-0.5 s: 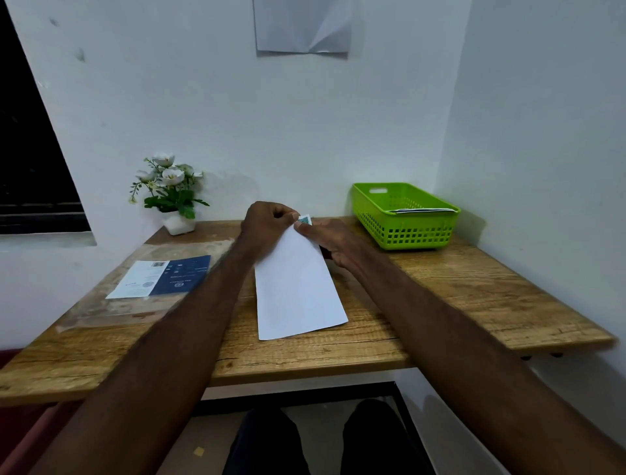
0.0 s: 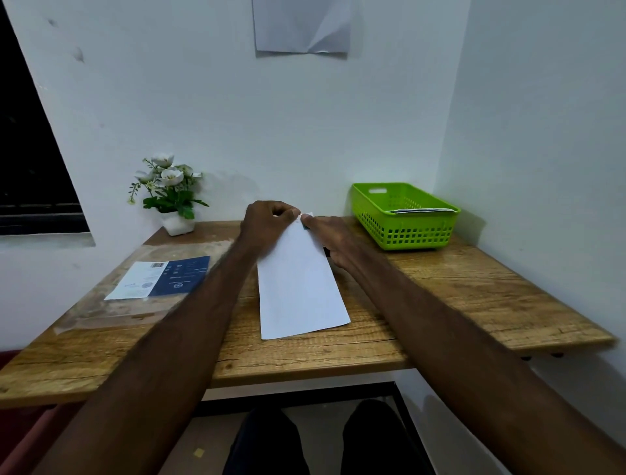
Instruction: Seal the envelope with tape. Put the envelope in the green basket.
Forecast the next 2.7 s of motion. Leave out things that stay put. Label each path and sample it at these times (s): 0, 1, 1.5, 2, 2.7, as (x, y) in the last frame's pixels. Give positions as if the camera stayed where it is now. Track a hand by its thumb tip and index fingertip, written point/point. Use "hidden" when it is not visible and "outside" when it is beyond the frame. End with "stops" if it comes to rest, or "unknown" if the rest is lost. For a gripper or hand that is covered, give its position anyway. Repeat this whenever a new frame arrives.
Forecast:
white envelope with stamp: (298, 277) (290, 266) (291, 264) (304, 245) (441, 198)
left hand: (296, 211)/(298, 215) (275, 208)/(269, 217) (265, 206)/(268, 215) (256, 198)/(267, 214) (260, 199)/(278, 216)
right hand: (302, 219)/(300, 228) (300, 223)/(298, 228) (298, 263)/(294, 258) (318, 250)/(320, 248) (393, 187)/(394, 175)

